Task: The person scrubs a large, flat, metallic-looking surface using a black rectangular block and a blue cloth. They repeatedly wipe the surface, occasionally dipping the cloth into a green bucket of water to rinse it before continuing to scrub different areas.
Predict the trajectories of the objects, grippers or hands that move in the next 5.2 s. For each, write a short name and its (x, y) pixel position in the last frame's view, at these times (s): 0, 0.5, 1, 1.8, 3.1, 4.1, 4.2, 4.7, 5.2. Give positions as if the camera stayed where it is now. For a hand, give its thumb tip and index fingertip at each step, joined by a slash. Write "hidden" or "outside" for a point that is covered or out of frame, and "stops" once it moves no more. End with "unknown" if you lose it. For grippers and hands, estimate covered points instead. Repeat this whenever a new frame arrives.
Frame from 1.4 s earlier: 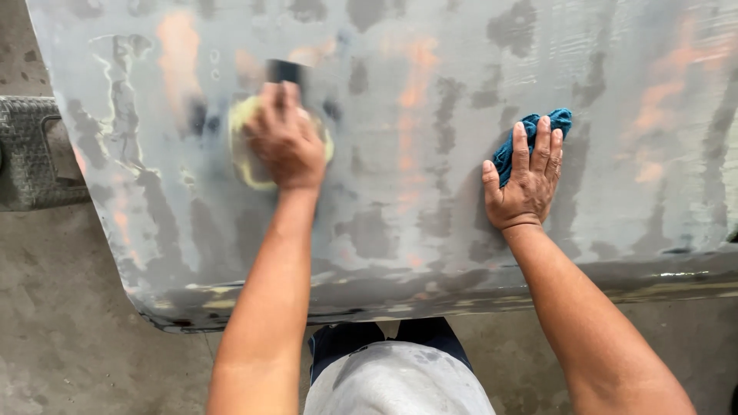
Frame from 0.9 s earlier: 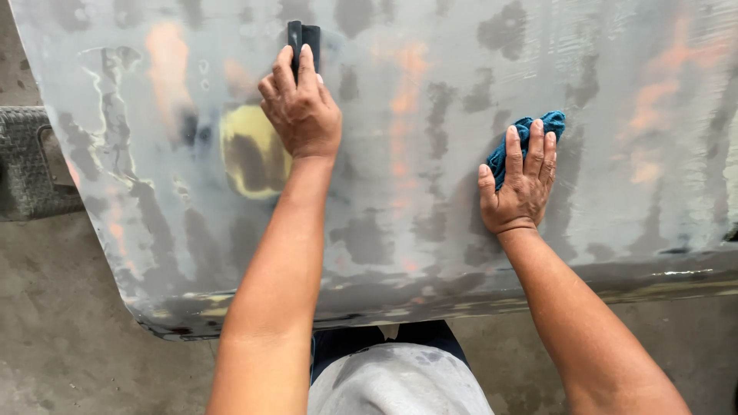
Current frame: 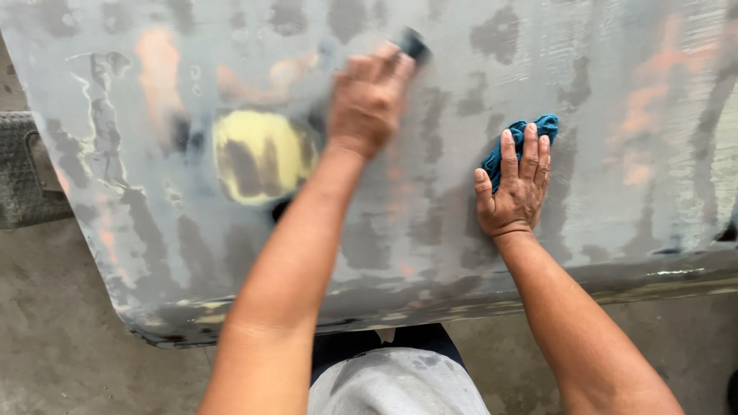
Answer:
black rectangular sanding block: (408, 51) (441, 156) (390, 186) (260, 237) (252, 235) (285, 247) (321, 255) (361, 292) (281, 356)
blue cloth: (519, 144) (519, 144) (519, 146) (517, 150) (229, 150) (392, 274) (445, 267) (561, 267) (405, 292)
left hand: (389, 90)/(404, 58) (415, 183)/(434, 158) (373, 219)/(391, 193) (276, 256)/(263, 235) (265, 256)/(254, 234) (302, 267)/(285, 249) (337, 275)/(324, 255) (361, 317)/(362, 295) (292, 364)/(275, 352)
right hand: (479, 169)/(507, 132) (477, 169)/(507, 133) (477, 170)/(507, 132) (479, 171)/(510, 131) (234, 198)/(216, 163) (399, 304)/(380, 287) (450, 299)/(436, 280) (534, 282)/(552, 260) (398, 316)/(385, 294)

